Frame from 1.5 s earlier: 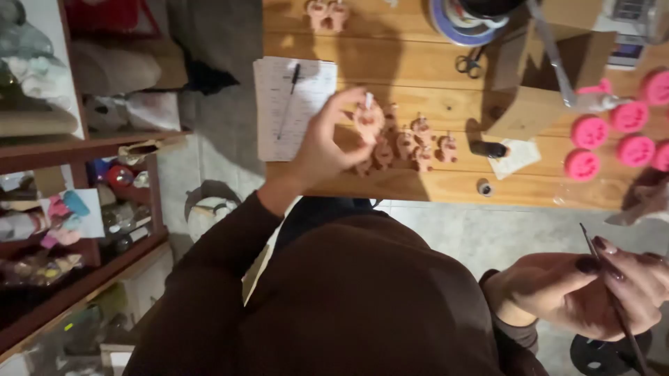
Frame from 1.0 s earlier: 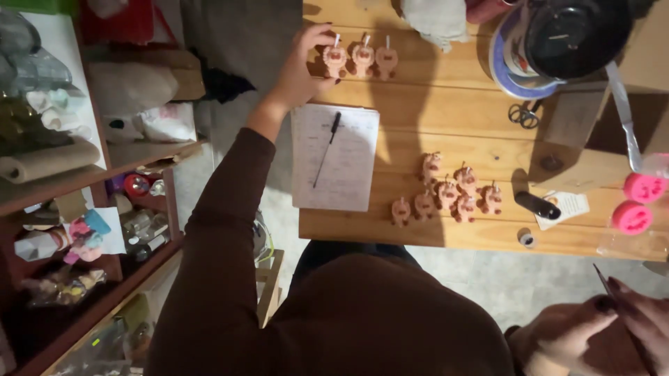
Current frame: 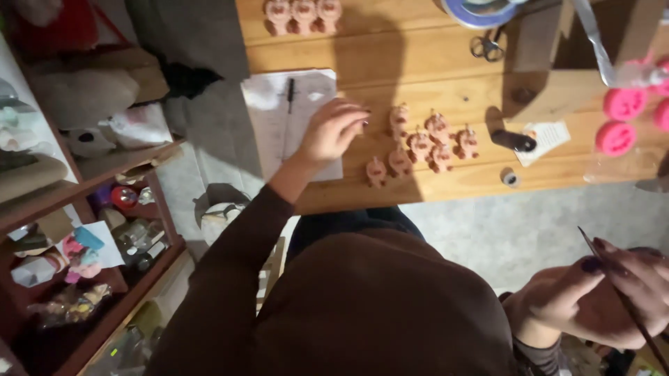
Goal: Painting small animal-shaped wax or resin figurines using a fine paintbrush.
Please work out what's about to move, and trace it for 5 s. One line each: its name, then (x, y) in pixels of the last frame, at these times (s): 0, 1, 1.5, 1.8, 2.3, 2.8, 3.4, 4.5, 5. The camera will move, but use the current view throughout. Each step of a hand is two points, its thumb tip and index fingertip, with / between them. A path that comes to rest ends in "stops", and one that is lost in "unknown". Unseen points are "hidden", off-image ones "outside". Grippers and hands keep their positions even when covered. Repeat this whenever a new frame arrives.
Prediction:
fine dark paintbrush: (625, 303) (653, 314) outside outside outside outside outside outside outside
pink lion figurine: (399, 120) (412, 141) (509, 361) (500, 338) (504, 368) (502, 368) (495, 360) (499, 360) outside
left hand: (358, 119)/(357, 108) (413, 150)/(413, 130) (482, 345)/outside (482, 349)/(535, 334) (491, 373)/(541, 369) (491, 370)/(536, 369) (483, 366)/(526, 355) (481, 363)/(528, 354) outside
right hand: (610, 255)/(626, 265) (644, 307)/(656, 308) outside outside/(651, 361) outside outside outside outside outside

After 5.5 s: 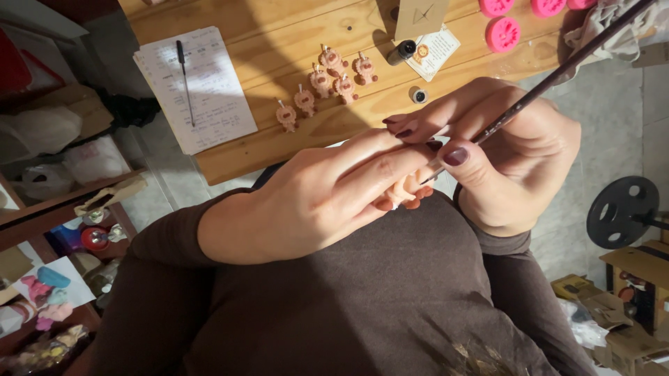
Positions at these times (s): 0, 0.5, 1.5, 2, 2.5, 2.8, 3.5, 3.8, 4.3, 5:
fine dark paintbrush: (538, 91) (541, 92) (542, 96) (542, 98) (541, 101) (541, 101) (540, 101) (541, 102) (541, 104) (553, 123)
left hand: (406, 200)/(429, 154) (399, 198)/(420, 155) (397, 200)/(417, 154) (397, 198)/(422, 152) (400, 196)/(425, 150) (401, 197)/(428, 149) (398, 198)/(424, 147) (395, 198)/(423, 147) (394, 199)/(422, 146) (403, 186)/(436, 153)
right hand: (447, 141)/(455, 144) (447, 141)/(458, 147) (448, 144)/(457, 147) (452, 143)/(458, 146) (457, 144)/(463, 149) (449, 141)/(460, 147) (449, 143)/(461, 147) (448, 143)/(460, 146) (449, 147)/(457, 149) (498, 150)/(487, 148)

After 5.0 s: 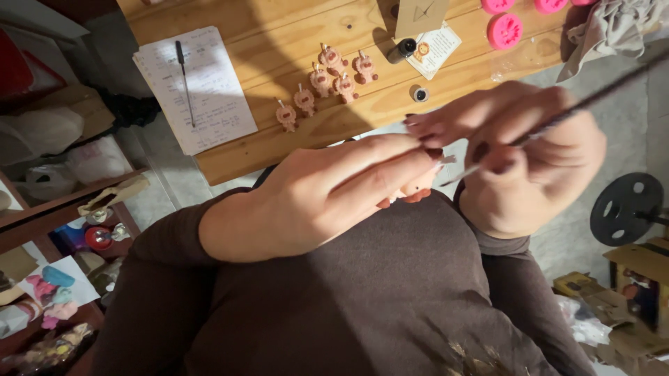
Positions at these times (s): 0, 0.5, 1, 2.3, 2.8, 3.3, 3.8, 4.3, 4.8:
fine dark paintbrush: (556, 119) (568, 135) (567, 135) (565, 138) (566, 141) (572, 133) (568, 135) stops
left hand: (402, 184)/(434, 152) (407, 191)/(418, 159) (415, 198)/(420, 151) (410, 196)/(421, 154) (411, 199)/(422, 155) (415, 203)/(423, 154) (414, 202)/(416, 153) stops
right hand: (498, 148)/(488, 145) (493, 157)/(488, 161) (489, 163)/(485, 156) (496, 163)/(489, 158) (495, 166)/(491, 161) (507, 165)/(491, 160) (507, 169)/(487, 160) (504, 167)/(490, 160) (504, 164)/(486, 161)

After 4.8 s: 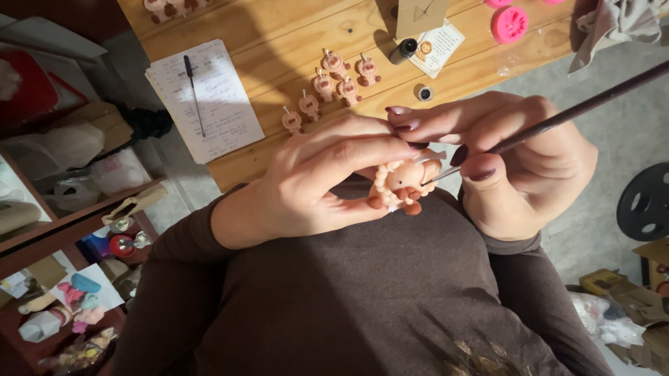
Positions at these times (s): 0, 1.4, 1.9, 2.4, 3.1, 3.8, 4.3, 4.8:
fine dark paintbrush: (546, 124) (546, 126) (554, 123) (547, 129) (545, 128) (552, 130) (527, 129) (524, 126)
left hand: (411, 198)/(404, 146) (415, 199)/(406, 148) (410, 200)/(408, 148) (414, 196)/(409, 150) (412, 196)/(406, 150) (412, 189)/(419, 163) (388, 174)/(413, 152) (403, 185)/(408, 142)
right hand: (483, 153)/(472, 152) (483, 156)/(474, 150) (502, 152)/(485, 144) (482, 156)/(474, 153) (485, 152)/(474, 151) (506, 165)/(492, 145) (467, 151)/(471, 143) (448, 150)/(458, 143)

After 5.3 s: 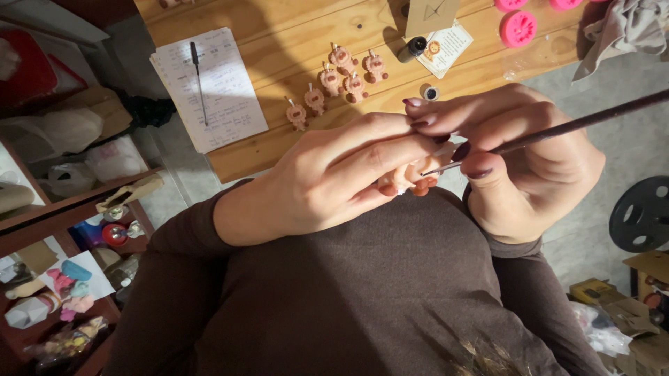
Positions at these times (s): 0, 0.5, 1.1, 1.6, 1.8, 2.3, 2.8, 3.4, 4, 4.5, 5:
fine dark paintbrush: (548, 133) (550, 134) (562, 135) (490, 91) (483, 92) (486, 97) (507, 115) (547, 164) (506, 156) (525, 142) (605, 168)
pink lion figurine: (411, 174) (412, 175) (409, 165) (271, 68) (252, 18) (255, 11) hidden hidden hidden hidden (260, 49)
pink lion figurine: (296, 115) (296, 115) (296, 115) (296, 115) (296, 115) (296, 115) (296, 115) (296, 115) (278, 152) (272, 141) (441, 236)
left hand: (413, 186)/(425, 140) (411, 187)/(421, 142) (406, 175)/(416, 138) (289, 89)/(269, 53) (264, 36)/outside (265, 28)/outside unknown
right hand: (477, 149)/(477, 145) (477, 152)/(478, 148) (525, 148)/(512, 136) (476, 100)/(471, 104) (463, 100)/(460, 111) (466, 101)/(461, 119) (493, 114)/(489, 126) (543, 165)/(537, 170) (509, 154)/(507, 154) (506, 148)/(507, 146) (519, 189)/(529, 172)

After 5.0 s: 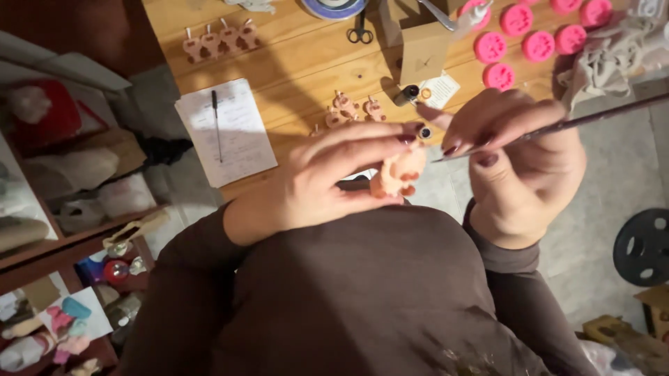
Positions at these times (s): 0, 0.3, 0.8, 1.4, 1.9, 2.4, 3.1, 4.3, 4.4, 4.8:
fine dark paintbrush: (552, 128) (543, 147) (521, 120) (515, 124) (515, 130) stops
left hand: (404, 200)/(396, 144) (408, 220)/(416, 157) (408, 223)/(412, 159) (409, 224)/(412, 158) (411, 225)/(413, 158) (412, 224)/(413, 161) (411, 225)/(411, 161) (413, 223)/(413, 164) stops
right hand: (481, 153)/(492, 142) (473, 182)/(470, 165) (452, 157)/(455, 154) (454, 159)/(455, 155) (459, 165)/(458, 156) (456, 165)/(455, 155) (461, 168)/(458, 157) (467, 168)/(464, 156) (464, 169)/(465, 157) (455, 161)/(461, 154)

